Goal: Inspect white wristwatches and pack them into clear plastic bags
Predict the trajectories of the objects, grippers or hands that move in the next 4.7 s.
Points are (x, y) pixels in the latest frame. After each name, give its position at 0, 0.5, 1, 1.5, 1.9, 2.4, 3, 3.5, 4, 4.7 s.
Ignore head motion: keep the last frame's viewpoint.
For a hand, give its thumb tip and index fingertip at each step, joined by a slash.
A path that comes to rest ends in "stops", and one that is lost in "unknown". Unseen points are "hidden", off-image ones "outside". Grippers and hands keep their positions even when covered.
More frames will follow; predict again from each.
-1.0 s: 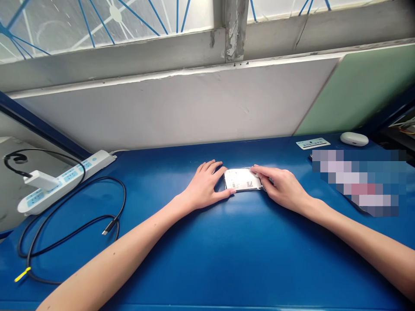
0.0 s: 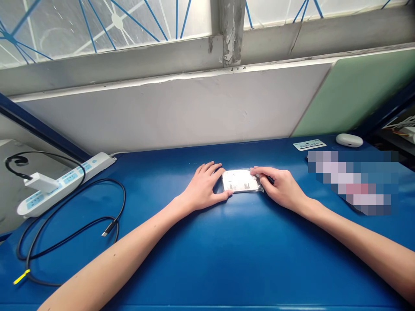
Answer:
right hand: (262, 177)/(251, 175) (259, 180)/(253, 181) (257, 183)/(250, 178) (257, 182)/(249, 176) (255, 185)/(249, 180) (252, 187)/(247, 182) (255, 184)/(249, 181) stops

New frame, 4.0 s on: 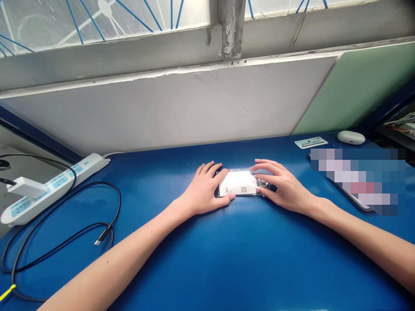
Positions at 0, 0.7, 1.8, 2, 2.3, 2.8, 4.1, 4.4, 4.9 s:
right hand: (257, 187)/(252, 184) (258, 186)/(253, 182) (259, 185)/(255, 182) (260, 186)/(256, 182) (261, 183)/(256, 175) (256, 186)/(252, 182) (264, 188)/(258, 175) (260, 191)/(252, 178) (262, 189)/(254, 177)

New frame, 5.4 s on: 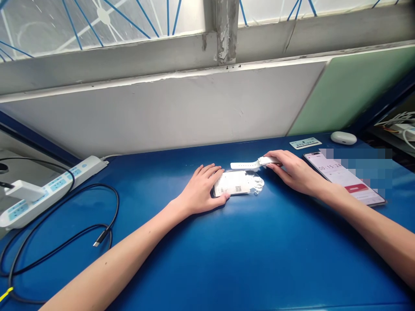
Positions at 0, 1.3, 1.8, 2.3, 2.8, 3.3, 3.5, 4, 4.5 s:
white wristwatch: (264, 161) (233, 148) (227, 151) (232, 151) (233, 154) (248, 141) (235, 149) (226, 156) (225, 159)
left hand: (228, 196)/(226, 172) (244, 174)/(254, 192) (239, 175)/(250, 185) (235, 170)/(243, 176) (245, 178)/(248, 188) (246, 181)/(258, 180) (235, 172)/(246, 171) (231, 169)/(237, 167) (236, 172)/(242, 176)
right hand: (270, 165)/(264, 159) (224, 146)/(219, 157) (231, 141)/(212, 147) (229, 138)/(226, 145) (223, 149)/(214, 146) (251, 126)/(237, 132) (235, 132)/(230, 135) (222, 145)/(221, 150) (221, 148)/(218, 150)

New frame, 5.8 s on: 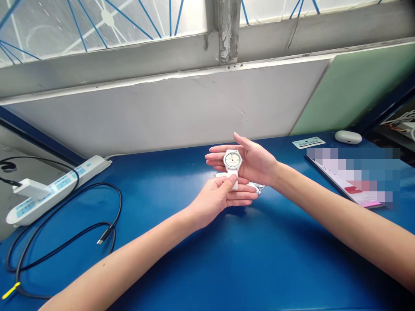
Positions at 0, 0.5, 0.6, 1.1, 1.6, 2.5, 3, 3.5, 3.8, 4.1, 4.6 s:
white wristwatch: (232, 160) (233, 161) (233, 162) (233, 161) (232, 157) (250, 185) (252, 172) (266, 169) (262, 174) (256, 177) (253, 178)
left hand: (240, 170)/(250, 185) (242, 173)/(251, 188) (241, 172)/(250, 188) (239, 169)/(243, 189) (232, 165)/(235, 177) (242, 192)/(239, 170) (238, 197)/(234, 175) (234, 192)/(233, 173) stops
right hand: (233, 133)/(212, 151) (234, 131)/(213, 148) (235, 131)/(213, 148) (235, 130)/(213, 146) (239, 131)/(225, 138) (263, 184)/(252, 177) (269, 175)/(260, 171) (275, 171)/(269, 167) (270, 179)/(263, 173) (264, 181)/(253, 177) (263, 181)/(254, 183)

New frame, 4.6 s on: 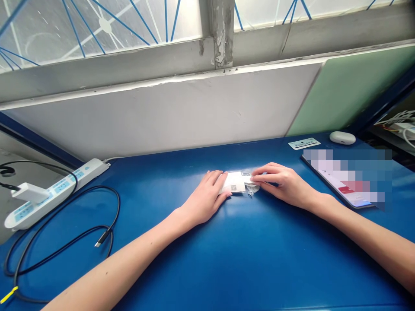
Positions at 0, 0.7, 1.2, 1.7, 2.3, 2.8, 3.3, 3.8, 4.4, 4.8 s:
right hand: (259, 182)/(250, 184) (260, 187)/(248, 184) (259, 187)/(251, 183) (256, 203)/(241, 187) (260, 179)/(254, 177) (255, 187)/(246, 181) (254, 196)/(241, 183) (254, 193)/(241, 183) (253, 195)/(238, 182) (252, 195)/(238, 182)

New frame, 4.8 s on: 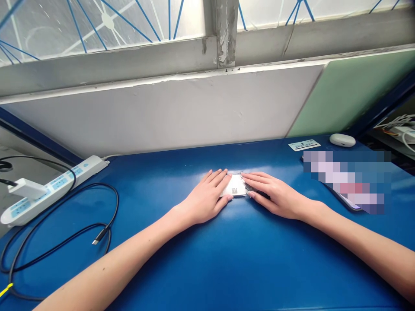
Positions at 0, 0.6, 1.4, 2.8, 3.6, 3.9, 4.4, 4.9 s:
clear plastic bag with white card: (236, 185) (237, 185) (236, 186) (246, 188) (243, 190) stops
left hand: (233, 197)/(234, 176) (233, 197)/(234, 177) (233, 199)/(234, 177) (234, 204)/(231, 167) (235, 205)/(234, 178) (231, 196)/(231, 179) (227, 189)/(231, 180) (224, 190)/(230, 179)
right hand: (252, 196)/(238, 182) (248, 196)/(237, 184) (246, 196)/(240, 182) (257, 169)/(254, 175) (251, 193)/(241, 172) (252, 188)/(241, 170) (251, 188)/(241, 171) (250, 199)/(240, 173)

